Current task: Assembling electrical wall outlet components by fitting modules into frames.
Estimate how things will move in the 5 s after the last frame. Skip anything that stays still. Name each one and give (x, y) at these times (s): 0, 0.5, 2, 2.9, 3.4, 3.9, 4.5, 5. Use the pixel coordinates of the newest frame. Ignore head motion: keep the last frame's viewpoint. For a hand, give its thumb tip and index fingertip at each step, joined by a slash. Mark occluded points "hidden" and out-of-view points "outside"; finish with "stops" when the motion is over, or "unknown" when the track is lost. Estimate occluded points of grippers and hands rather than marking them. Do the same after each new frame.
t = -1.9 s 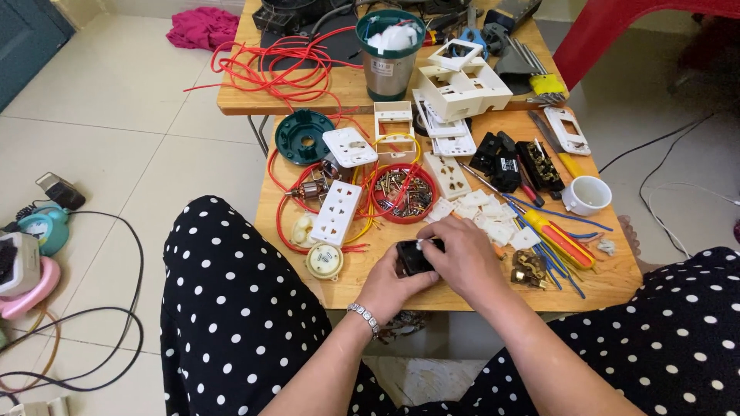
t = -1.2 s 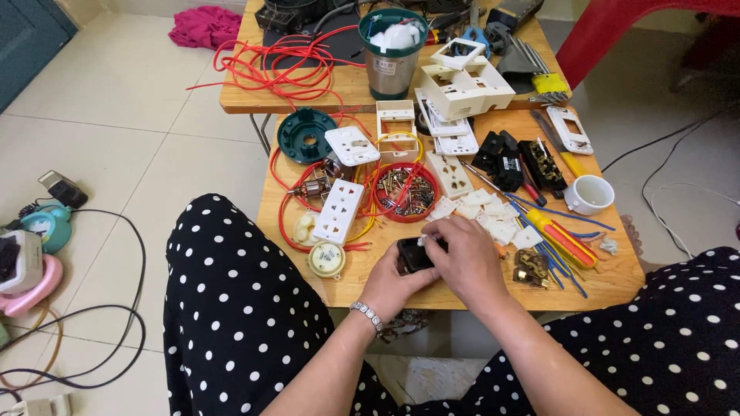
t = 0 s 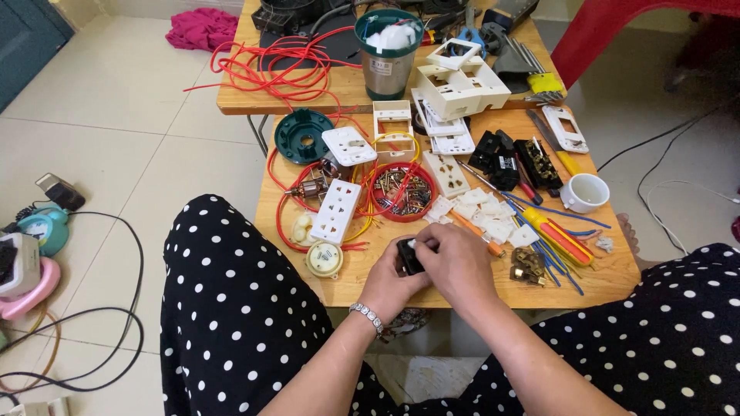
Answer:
small white cotton wad: (412, 244) (428, 242) (409, 257) (429, 255) (414, 263) (406, 254) (422, 246) (428, 244)
right hand: (417, 248)/(419, 245) (436, 246)/(438, 246) (417, 261)/(419, 259) (440, 257)/(440, 255) (424, 266)/(425, 264) (412, 260)/(416, 258) (426, 249)/(432, 249) (434, 249)/(438, 250)

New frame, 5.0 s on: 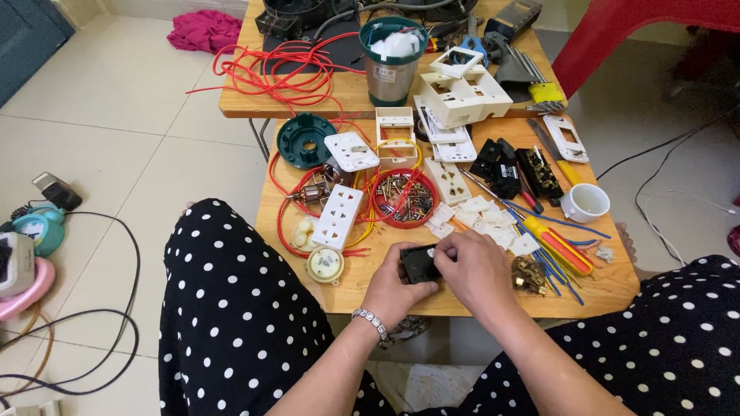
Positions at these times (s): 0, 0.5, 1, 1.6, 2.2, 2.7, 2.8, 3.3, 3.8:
small white cotton wad: (431, 252) (409, 264) (431, 270) (441, 258) (437, 257) (411, 268) (419, 272) (415, 264) (410, 257)
right hand: (437, 256)/(442, 257) (414, 271)/(417, 269) (442, 272)/(440, 273) (452, 263)/(451, 262) (444, 265)/(444, 258) (419, 273)/(418, 270) (429, 275)/(428, 272) (412, 257)/(414, 253) (419, 262)/(416, 258)

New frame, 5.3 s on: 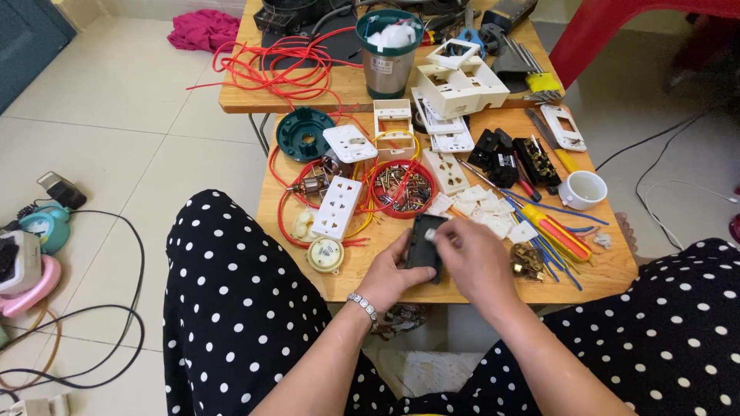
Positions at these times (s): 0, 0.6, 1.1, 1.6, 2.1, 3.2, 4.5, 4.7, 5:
black rectangular switch base: (424, 246) (426, 252) (426, 253) (427, 256) (427, 255) (337, 175) (348, 191) stops
small white cotton wad: (430, 233) (430, 227) (420, 233) (422, 232) hidden hidden (522, 178) (522, 179) (534, 178)
left hand: (434, 276)/(409, 232) (422, 253)/(415, 234) (424, 263)/(415, 237) (426, 266)/(417, 239) (425, 264)/(417, 239) (325, 201)/(330, 163) (437, 261)/(449, 251) (433, 256)/(442, 243) (433, 255)/(442, 232)
right hand: (439, 242)/(441, 237) (436, 235)/(438, 230) (425, 238)/(428, 238) (425, 236)/(430, 237) (424, 238)/(427, 236) (458, 230)/(458, 230) (499, 179)/(523, 174) (496, 178)/(525, 177) (511, 175)/(530, 178)

